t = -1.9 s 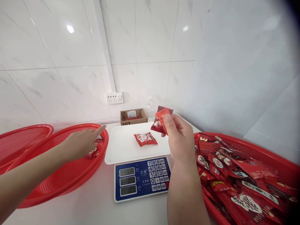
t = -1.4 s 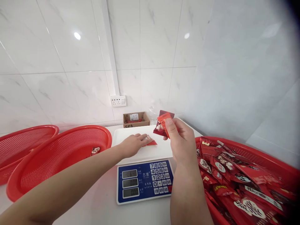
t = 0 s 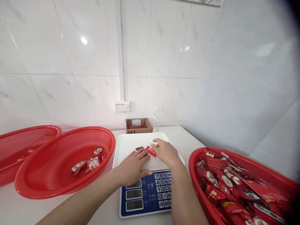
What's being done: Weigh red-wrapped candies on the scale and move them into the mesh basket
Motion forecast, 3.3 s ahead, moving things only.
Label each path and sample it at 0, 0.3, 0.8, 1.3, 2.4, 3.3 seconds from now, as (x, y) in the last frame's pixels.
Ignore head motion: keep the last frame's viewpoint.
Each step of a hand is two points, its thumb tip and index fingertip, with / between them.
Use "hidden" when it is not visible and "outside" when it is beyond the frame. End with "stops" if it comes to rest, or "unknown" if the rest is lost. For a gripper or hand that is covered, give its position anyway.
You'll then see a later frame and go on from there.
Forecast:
small dark red square candy: (140, 149) (138, 151) (131, 155) stops
bright red wrapped candy: hidden hidden hidden hidden (125, 150) (132, 158)
dark red candy with white lettering: hidden hidden hidden hidden (152, 148) (145, 158)
left hand: (152, 174)/(152, 158) (149, 171)/(148, 166) (136, 153)/(137, 151) unknown
right hand: (153, 144)/(152, 141) (148, 148)/(146, 151) (194, 178)/(190, 164) (250, 215)/(239, 205) (142, 145)/(146, 145) (140, 160)/(141, 152)

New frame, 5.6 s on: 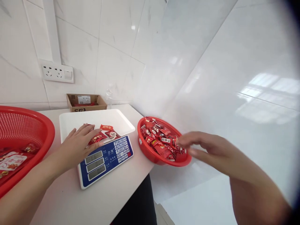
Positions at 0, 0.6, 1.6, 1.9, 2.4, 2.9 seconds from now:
large red snack packet with cartoon print: hidden hidden (169, 129) (131, 122) (102, 128) (102, 129)
left hand: (101, 140)/(101, 131) (101, 140)/(101, 130) (99, 145)/(100, 136) (98, 142)/(96, 131) (99, 144)/(98, 125) (96, 140)/(98, 137)
right hand: (193, 160)/(189, 154) (162, 151)/(156, 140) (175, 126)/(173, 116) (137, 119)/(136, 114) (111, 131)/(107, 125) (129, 155)/(125, 152)

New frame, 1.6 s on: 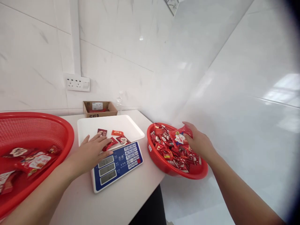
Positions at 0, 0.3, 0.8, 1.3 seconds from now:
large red snack packet with cartoon print: (180, 137) (142, 128) (115, 133) (114, 134)
left hand: (111, 150)/(112, 141) (110, 146)/(109, 136) (112, 149)/(111, 131) (109, 145)/(111, 142)
right hand: (187, 133)/(184, 123) (147, 125)/(146, 120) (122, 136)/(119, 130) (140, 161)/(136, 158)

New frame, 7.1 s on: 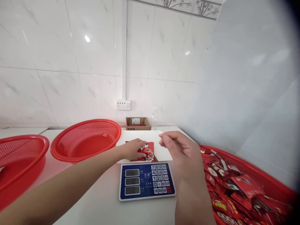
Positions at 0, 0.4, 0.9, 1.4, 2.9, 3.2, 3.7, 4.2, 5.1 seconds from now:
bright red wrapped candy: hidden (138, 155) (138, 155) (138, 155) hidden hidden (138, 154) (142, 144) (156, 128)
large red snack packet with cartoon print: hidden (144, 134) (143, 133) (104, 127) (134, 141) (134, 141) (103, 142) hidden hidden
right hand: (162, 136)/(158, 139) (163, 132)/(160, 127) (149, 136)/(150, 135) (146, 141)/(143, 139) (137, 143)/(133, 144) (140, 140)/(138, 146) (137, 157)/(134, 152) (143, 146)/(138, 147) (155, 129)/(152, 123)

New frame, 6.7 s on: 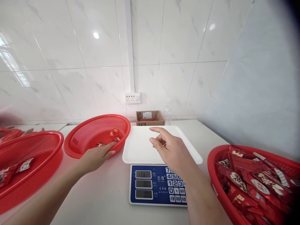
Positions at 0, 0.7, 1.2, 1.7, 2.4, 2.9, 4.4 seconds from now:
bunch of dark red wrapped candies: hidden hidden hidden hidden hidden (251, 178) (142, 144)
right hand: (152, 137)/(148, 130) (224, 218)/(210, 199) (234, 202)/(220, 176) (255, 191)/(245, 185) (245, 179)/(237, 174) (245, 182)/(249, 170) (140, 143)/(140, 135)

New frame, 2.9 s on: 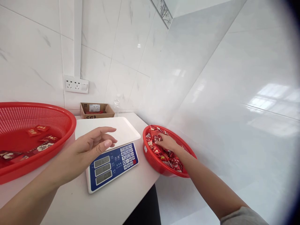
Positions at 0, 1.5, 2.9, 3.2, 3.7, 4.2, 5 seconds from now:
bunch of dark red wrapped candies: (158, 139) (108, 134) (115, 141) (112, 142) (109, 140) stops
left hand: (110, 141)/(114, 131) (101, 128)/(100, 125) (113, 153)/(114, 146) (109, 149)/(112, 147) (108, 148)/(113, 141) (106, 148)/(110, 142) (108, 144)/(108, 136)
right hand: (156, 141)/(157, 136) (101, 134)/(99, 127) (124, 128)/(123, 121) (118, 130)/(118, 123) (114, 137)/(108, 132) (117, 135)/(110, 130) (170, 158)/(162, 149)

